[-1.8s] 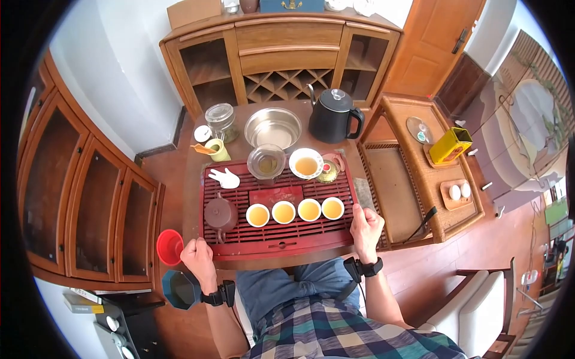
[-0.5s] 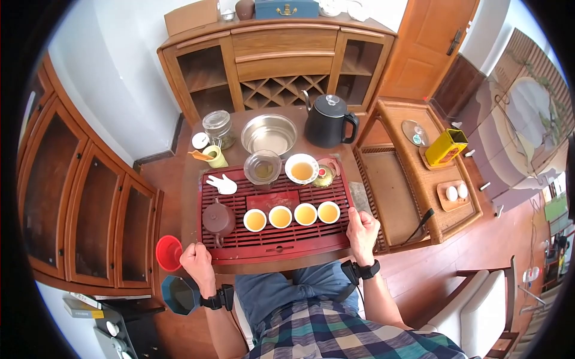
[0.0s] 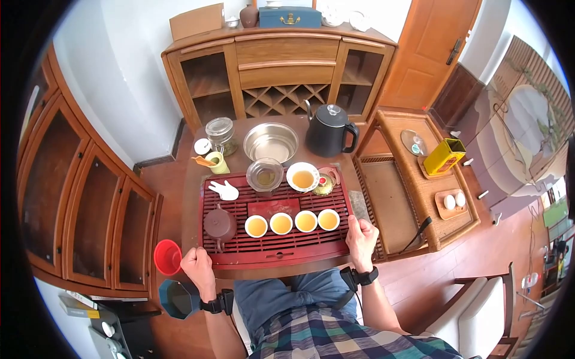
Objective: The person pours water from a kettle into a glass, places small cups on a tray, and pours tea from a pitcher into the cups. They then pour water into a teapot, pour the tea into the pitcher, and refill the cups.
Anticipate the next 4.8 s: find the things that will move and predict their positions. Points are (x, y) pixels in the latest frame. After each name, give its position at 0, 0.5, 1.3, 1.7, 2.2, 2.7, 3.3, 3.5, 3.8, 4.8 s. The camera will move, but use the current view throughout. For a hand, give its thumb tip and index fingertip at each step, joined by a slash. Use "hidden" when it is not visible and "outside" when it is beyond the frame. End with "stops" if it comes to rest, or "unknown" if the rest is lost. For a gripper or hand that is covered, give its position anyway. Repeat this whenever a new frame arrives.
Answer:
black electric kettle: (328, 131) (328, 131) (328, 131) (329, 129) (337, 119) (400, 158) (397, 230) (397, 232) stops
small white teacup: (256, 226) (256, 226) (256, 226) (256, 226) (256, 226) (256, 226) (256, 226) (256, 226) (256, 226) (278, 225)
left hand: (199, 248)/(201, 263) (199, 249)/(201, 263) (199, 249)/(200, 263) (199, 249)/(202, 263) (200, 249)/(202, 263) (200, 248)/(202, 263) (189, 260)/(197, 278) (246, 263)/(240, 249) (266, 240)/(245, 216) (289, 236)/(273, 209)
right hand: (352, 215)/(356, 235) (354, 214)/(358, 235) (363, 122)/(367, 130) (347, 123)/(346, 135) (361, 112)/(360, 119) (436, 156)/(432, 160) (433, 244)/(424, 244) (427, 250)/(419, 249) (419, 254)/(409, 254) (411, 255)/(398, 253)

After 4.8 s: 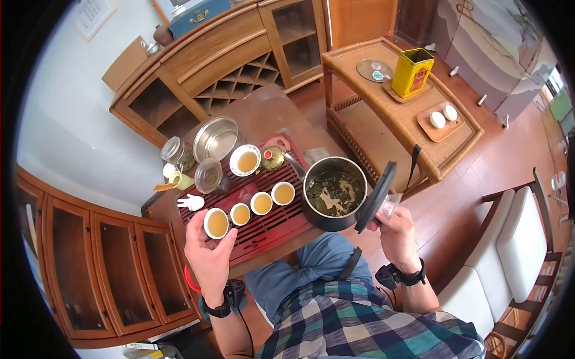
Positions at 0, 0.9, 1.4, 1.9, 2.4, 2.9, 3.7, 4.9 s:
small white teacup: (217, 223) (326, 169) (338, 173) (207, 224) (219, 226) stops
small white teacup: (240, 215) (240, 215) (240, 215) (240, 215) (240, 215) (240, 215) (233, 213) (315, 182)
left hand: (231, 229)/(207, 210) (321, 185)/(336, 158) (323, 186)/(337, 160) (221, 227)/(202, 212) (228, 231)/(212, 216) (240, 231)/(217, 211) (243, 222)/(226, 202) (305, 193)/(310, 165)
right hand: (381, 209)/(366, 210) (375, 210)/(361, 217) (376, 210)/(363, 219) (380, 213)/(367, 218) (385, 213)/(373, 211) (388, 215)/(378, 210) (383, 214)/(367, 215) (378, 209)/(362, 215)

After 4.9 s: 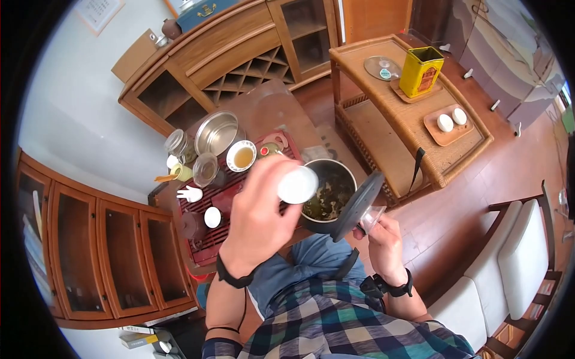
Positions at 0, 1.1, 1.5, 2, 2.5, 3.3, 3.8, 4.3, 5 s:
small white teacup: (297, 185) (229, 204) stops
small white teacup: (255, 200) (255, 200) (255, 200) (245, 202) (306, 176) (289, 176) (226, 232) (228, 228) (224, 227)
left hand: (289, 195)/(293, 167) (234, 213)/(220, 192) (262, 211)/(245, 188) (254, 211)/(240, 191) (289, 190)/(304, 160) (289, 191)/(282, 158) (241, 236)/(220, 225) (240, 232)/(218, 226) (281, 213)/(259, 189)
right hand: (367, 216)/(350, 220) (373, 221)/(358, 222) (373, 221)/(359, 222) (370, 221)/(356, 221) (365, 217)/(350, 223) (366, 217)/(350, 221) (370, 219)/(356, 221) (369, 223)/(362, 214) (372, 221)/(357, 220)

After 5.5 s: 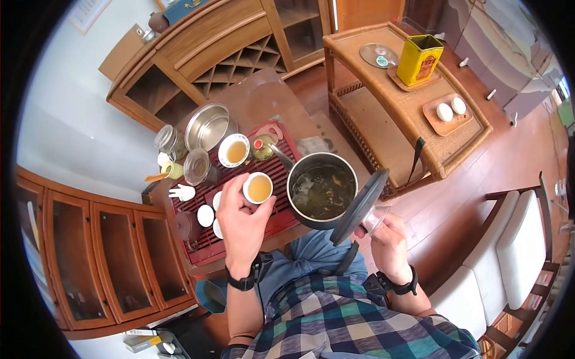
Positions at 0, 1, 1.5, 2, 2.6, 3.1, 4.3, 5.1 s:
small white teacup: (258, 188) (287, 174) (237, 210) stops
white patterned gaiwan bowl: (234, 151) (234, 151) (234, 151) (234, 151) (234, 151) (234, 151) (231, 160) (303, 157)
left hand: (270, 199)/(251, 176) (286, 191)/(278, 156) (245, 219)/(231, 195) (249, 223)/(242, 202) (241, 217)/(229, 189) (243, 161)/(216, 131) (244, 173)/(215, 141) (291, 183)/(307, 129)

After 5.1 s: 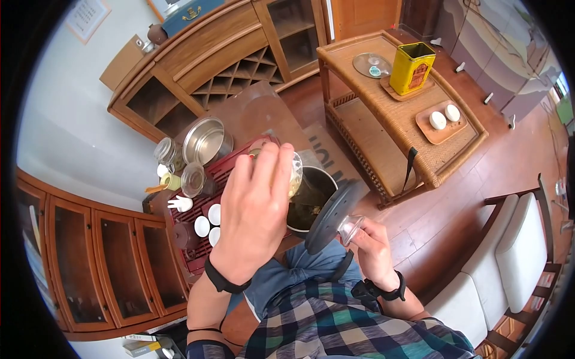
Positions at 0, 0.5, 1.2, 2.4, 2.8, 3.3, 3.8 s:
black electric kettle: (312, 203) (320, 201) (307, 202) (308, 202) (307, 202) (308, 203) (304, 193)
white patterned gaiwan bowl: (287, 174) (296, 175) (233, 156) (231, 166) (228, 169) stops
left hand: (277, 198)/(289, 149) (306, 195)/(321, 166) (246, 177)/(220, 134) (241, 178)/(219, 152) (229, 182)/(210, 152) (193, 262)/(177, 241) (172, 302)/(165, 292)
right hand: (351, 224)/(339, 237) (351, 224)/(340, 236) (352, 224)/(339, 232) (352, 230)/(339, 228) (353, 227)/(340, 230) (345, 220)/(338, 231) (366, 202)/(350, 213)

